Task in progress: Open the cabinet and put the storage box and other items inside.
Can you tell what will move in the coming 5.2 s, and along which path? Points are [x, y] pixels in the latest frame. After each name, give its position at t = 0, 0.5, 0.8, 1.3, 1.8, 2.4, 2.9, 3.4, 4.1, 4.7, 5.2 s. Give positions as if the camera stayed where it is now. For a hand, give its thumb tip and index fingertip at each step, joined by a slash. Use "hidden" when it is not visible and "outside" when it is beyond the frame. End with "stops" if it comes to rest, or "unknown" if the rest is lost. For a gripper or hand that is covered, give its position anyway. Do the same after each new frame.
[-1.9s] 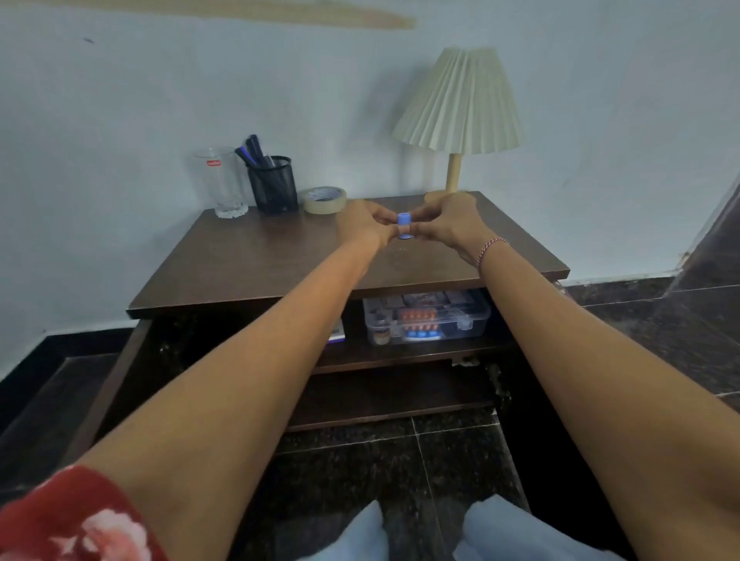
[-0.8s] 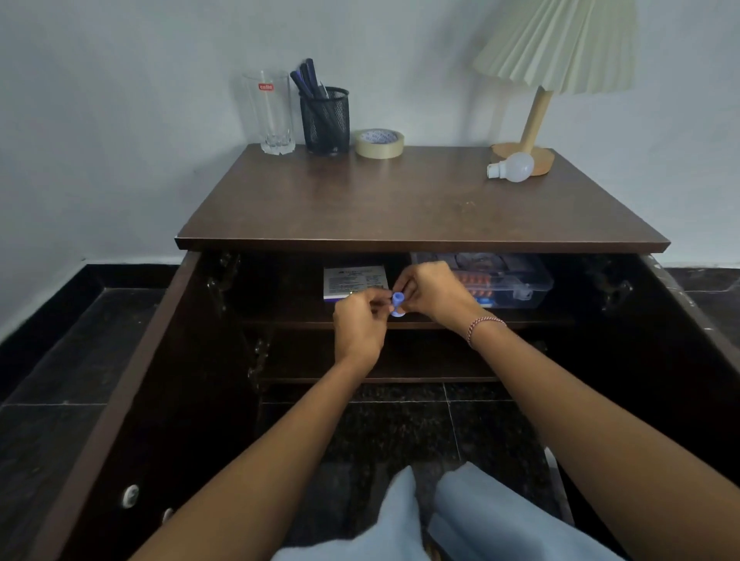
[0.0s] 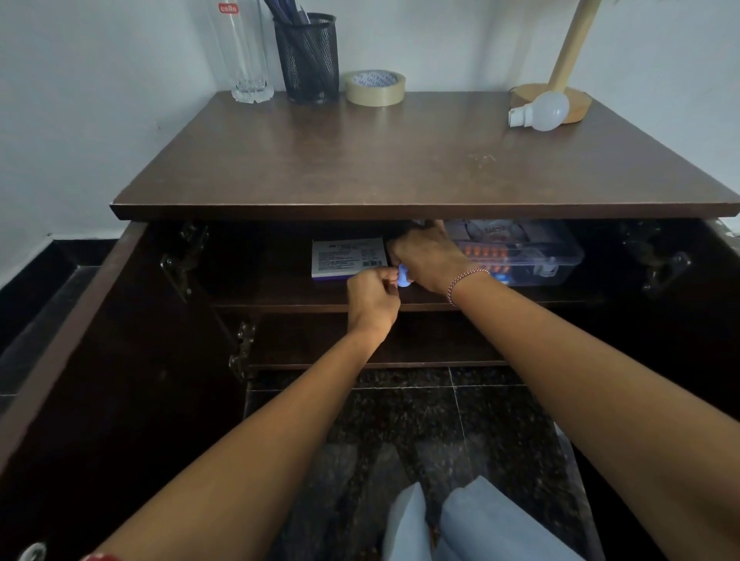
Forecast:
white light bulb: [541, 112] [541, 112] [541, 112] [541, 112] [541, 112] [545, 110] [544, 112] [543, 112] [546, 110] [488, 99] [379, 146]
left hand: [394, 285]/[398, 272] [384, 279]/[396, 268] [393, 283]/[402, 271] [459, 207]/[469, 188] [526, 89]/[501, 98] [536, 94]/[495, 89] [524, 105]/[494, 89] [519, 105]/[486, 85] [515, 111]/[493, 96] [484, 113]/[468, 112] [388, 172]/[363, 176]
right hand: [405, 265]/[398, 251] [423, 271]/[399, 235] [432, 296]/[413, 259] [495, 238]/[483, 198] [574, 131]/[608, 88] [561, 132]/[593, 92] [556, 131]/[593, 88] [556, 133]/[584, 87] [558, 113]/[573, 90] [514, 83]/[515, 81] [388, 138]/[413, 123]

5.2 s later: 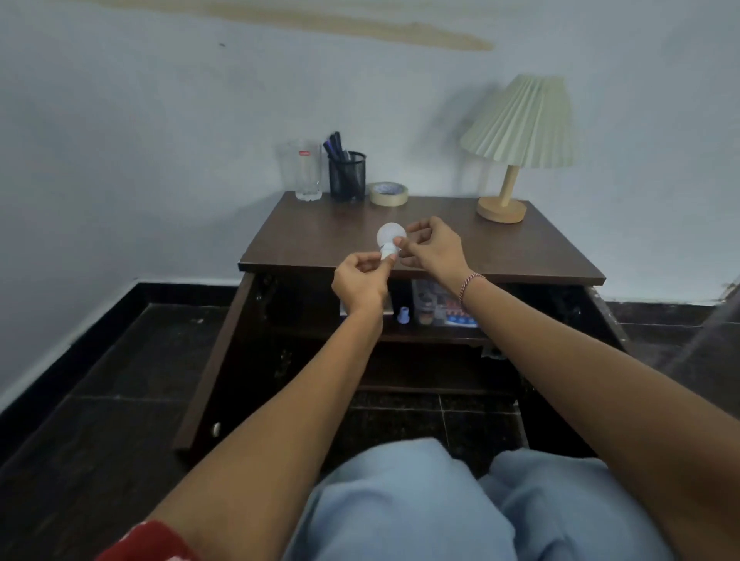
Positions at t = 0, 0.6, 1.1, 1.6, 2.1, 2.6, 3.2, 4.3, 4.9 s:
white light bulb: [390, 239] [331, 305] [323, 303] [329, 293] [333, 290] [338, 290] [337, 288] hidden hidden
left hand: [394, 255]/[381, 256] [335, 323]/[326, 324] [322, 318]/[318, 315] [327, 303]/[321, 301] [333, 297]/[327, 297] [328, 301]/[323, 298] [325, 290]/[325, 292] [373, 186]/[380, 190] [380, 188]/[378, 191]
right hand: [394, 238]/[407, 230] [331, 318]/[340, 307] [332, 323]/[323, 313] [337, 315]/[331, 301] [338, 310]/[331, 300] [337, 305]/[334, 293] [342, 306]/[338, 296] [411, 198]/[405, 184] [407, 188]/[411, 184]

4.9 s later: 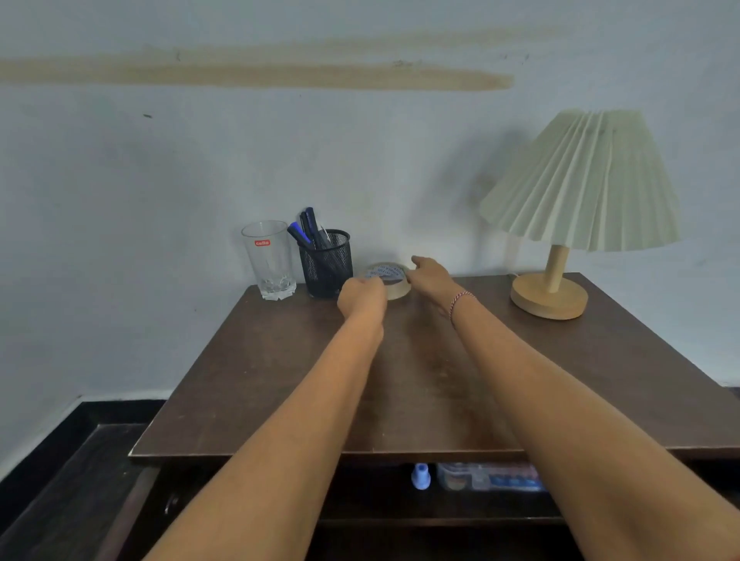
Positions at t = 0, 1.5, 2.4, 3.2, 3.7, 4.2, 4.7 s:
roll of beige tape: [387, 280] [395, 346] [312, 531] [290, 536] [278, 493] [275, 487] [272, 461]
left hand: [371, 281]/[369, 282] [390, 371]/[346, 337] outside/[238, 552] outside/[247, 552] [283, 531]/[248, 506] outside/[255, 503] [290, 544]/[264, 475]
right hand: [410, 275]/[415, 266] [426, 344]/[431, 329] [360, 552]/[365, 490] outside/[316, 505] [296, 528]/[299, 473] [305, 560]/[297, 495] [291, 532]/[283, 474]

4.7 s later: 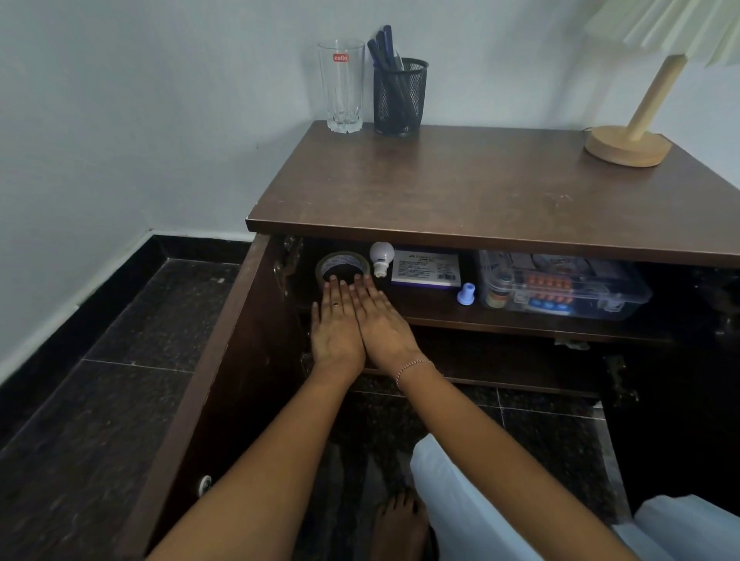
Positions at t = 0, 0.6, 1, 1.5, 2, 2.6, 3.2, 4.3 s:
brown wooden cabinet door: [231, 387] [231, 387] [231, 387] [231, 387] [231, 387] [238, 506] [259, 506] [377, 432]
brown wooden cabinet door: [700, 405] [700, 405] [700, 405] [700, 405] [700, 405] outside outside [638, 402]
left hand: [356, 330]/[336, 278] [350, 322]/[341, 267] [353, 321]/[335, 267] [361, 297]/[342, 241] [316, 321]/[288, 251] [284, 333]/[270, 257] [303, 330]/[289, 279] [365, 291]/[303, 239]
right hand: [358, 320]/[353, 278] [359, 311]/[350, 267] [357, 308]/[342, 264] [400, 308]/[366, 247] [550, 290]/[572, 205] outside outside [710, 355]/outside

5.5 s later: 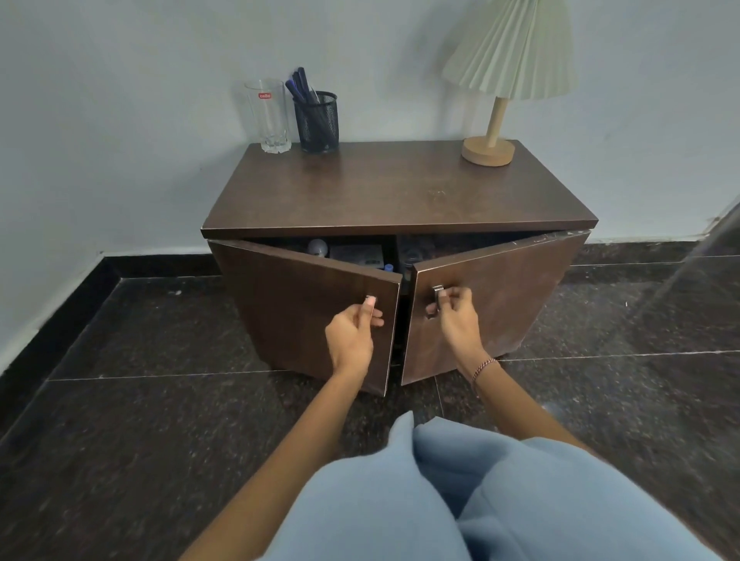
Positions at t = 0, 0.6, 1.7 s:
brown wooden cabinet door: [310, 315] [313, 299] [308, 292]
brown wooden cabinet door: [491, 301] [484, 288] [480, 277]
left hand: [367, 296]/[381, 315] [376, 279]/[388, 289] [377, 267]/[389, 277]
right hand: [444, 290]/[441, 293] [425, 279]/[418, 284] [421, 266]/[412, 273]

